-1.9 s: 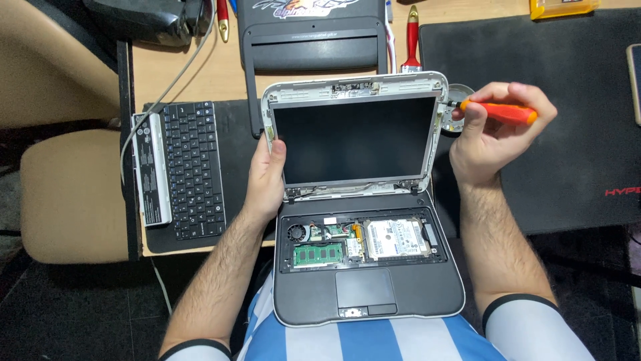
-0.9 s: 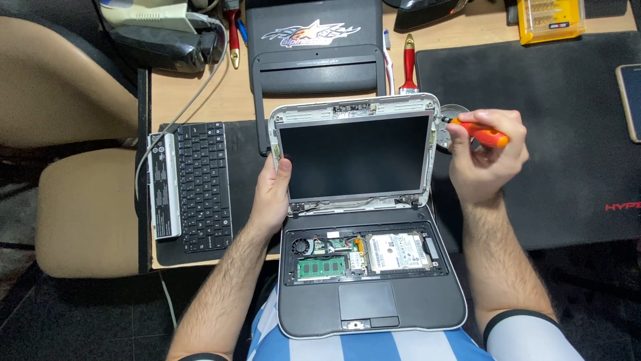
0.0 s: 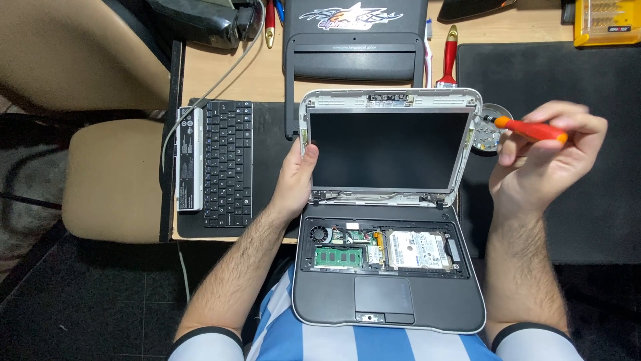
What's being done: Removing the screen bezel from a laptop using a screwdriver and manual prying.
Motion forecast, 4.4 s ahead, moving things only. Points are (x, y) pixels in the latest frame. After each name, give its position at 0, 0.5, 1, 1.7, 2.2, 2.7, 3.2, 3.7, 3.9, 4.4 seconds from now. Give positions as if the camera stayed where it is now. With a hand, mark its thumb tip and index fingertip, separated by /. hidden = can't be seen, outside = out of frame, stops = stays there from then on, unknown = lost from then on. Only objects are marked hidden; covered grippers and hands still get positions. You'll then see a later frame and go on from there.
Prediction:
red and orange screwdriver: (525, 127) (534, 123) (531, 128) (547, 124) (547, 128) (562, 124) (550, 142) (487, 187) (439, 197) (441, 187)
left hand: (312, 146)/(322, 148) (312, 146)/(323, 142) (313, 145)/(319, 129) (313, 144)/(315, 122) (313, 150)/(314, 127) (315, 167)/(318, 166) (319, 170)/(320, 166) (367, 202)/(366, 189) (391, 213)/(390, 202) (370, 203)/(375, 206)
right hand: (556, 145)/(555, 127) (577, 133)/(555, 110) (574, 146)/(568, 125) (572, 134)/(575, 115) (521, 120)/(524, 124) (538, 114)/(541, 121) (510, 129)/(526, 133) (429, 187)/(449, 186) (392, 209)/(402, 202) (435, 178)/(425, 208)

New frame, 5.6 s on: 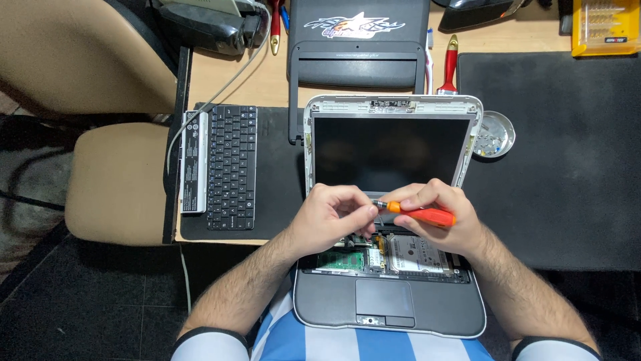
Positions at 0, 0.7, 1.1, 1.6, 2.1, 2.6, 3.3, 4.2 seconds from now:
red and orange screwdriver: (416, 213) (447, 198) (457, 196) (418, 213) (409, 212) (424, 216) (425, 214) (427, 211)
left hand: (374, 212)/(376, 223) (353, 212)/(358, 209) (369, 223)/(372, 219) (374, 227)/(376, 224) (372, 228)/(375, 223) (385, 225)/(395, 214) (399, 219)/(409, 202) (399, 220)/(403, 204)
right hand: (396, 223)/(400, 206) (432, 206)/(445, 183) (437, 202)/(443, 185) (427, 219)/(420, 206) (415, 218)/(408, 206) (426, 223)/(419, 208) (420, 222)/(412, 206) (432, 224)/(428, 201)

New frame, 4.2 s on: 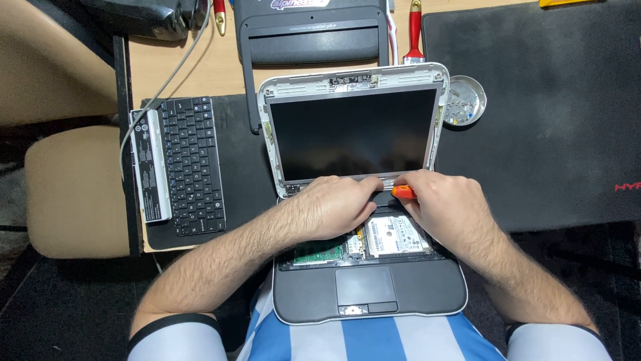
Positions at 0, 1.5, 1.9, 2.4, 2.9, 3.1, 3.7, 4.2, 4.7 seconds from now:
partly disassembled laptop: (363, 196) (362, 193) (362, 227) (364, 249) (362, 243) (362, 243) (362, 243) (362, 243) (354, 243)
red and orange screwdriver: (403, 191) (479, 167) (474, 188) (449, 211) (366, 135) (365, 126) (394, 112) (374, 107) (275, 133)
left hand: (374, 205)/(378, 186) (259, 168)/(247, 145) (276, 192)/(270, 164) (285, 220)/(277, 183) (352, 138)/(349, 146) (340, 126)/(343, 142) (343, 127)/(351, 134) (296, 117)/(312, 110) (272, 165)/(272, 156)
right hand: (409, 204)/(403, 180) (468, 151)/(465, 153) (463, 171)/(455, 177) (431, 205)/(434, 210) (367, 141)/(361, 130) (357, 139)/(353, 128) (384, 106)/(391, 105) (358, 123)/(384, 72) (278, 144)/(256, 119)

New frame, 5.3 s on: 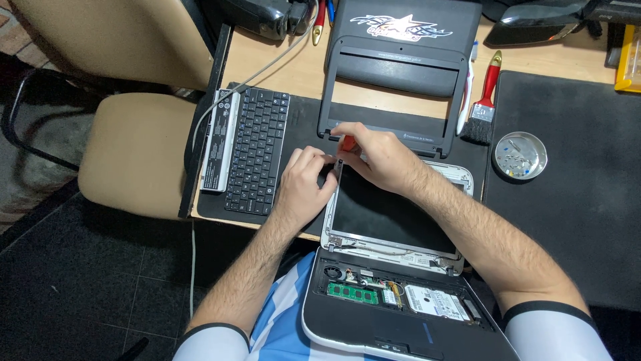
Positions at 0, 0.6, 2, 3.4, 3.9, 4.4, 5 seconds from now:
red and orange screwdriver: (348, 145) (342, 152) (353, 153) (389, 147) (580, 155) (577, 167) (503, 249)
right hand: (345, 154)/(337, 130) (344, 146)/(328, 135) (345, 159)/(348, 144) (399, 137)/(389, 128) (552, 147)/(562, 151) (546, 155)/(555, 159) (483, 244)/(507, 235)

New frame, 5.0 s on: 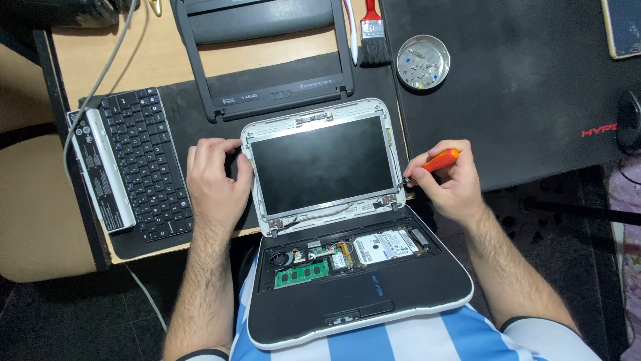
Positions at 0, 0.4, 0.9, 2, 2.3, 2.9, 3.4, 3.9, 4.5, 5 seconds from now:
red and orange screwdriver: (433, 165) (434, 167) (422, 184) (429, 187) (427, 182) (428, 167) (424, 170) (425, 171) (425, 174) (429, 175)
left hand: (239, 156)/(239, 143) (238, 156)/(239, 143) (243, 170)/(238, 165) stops
right hand: (414, 168)/(432, 151) (414, 169)/(433, 153) (433, 189)/(423, 173) (430, 197)/(443, 182) (439, 191)/(431, 156) (431, 169)/(428, 152) (427, 170)/(422, 153) (427, 173)/(422, 157) (426, 176)/(422, 159) (432, 177)/(426, 158)

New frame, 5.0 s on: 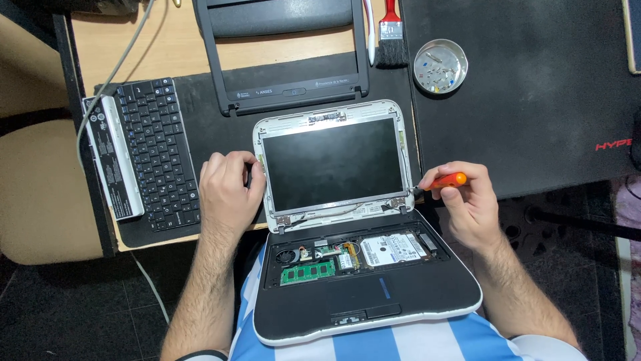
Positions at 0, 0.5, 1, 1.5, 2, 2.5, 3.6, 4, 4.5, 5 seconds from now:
partly disassembled laptop: (348, 223) (347, 221) (347, 224) (347, 228) (335, 218) stops
red and orange screwdriver: (442, 183) (471, 142) (505, 65) (392, 112) (271, 189) (273, 189) (255, 221) (252, 214) (258, 210) (261, 202)
left hand: (255, 164)/(253, 165) (254, 164)/(251, 166) (253, 165)/(251, 168) (252, 168)/(251, 167) (251, 165)/(248, 164) (250, 167)/(250, 165) (253, 178)/(252, 171) (259, 185)/(253, 173) (253, 177)/(252, 173) (252, 177)/(252, 173)
right hand: (445, 184)/(440, 166) (478, 141)/(488, 133) (476, 53)/(501, 62) (375, 127)/(390, 103) (266, 207)/(265, 185) (268, 205)/(266, 184) (253, 224)/(249, 222) (248, 229)/(234, 212) (251, 226)/(243, 215) (254, 211)/(249, 210)

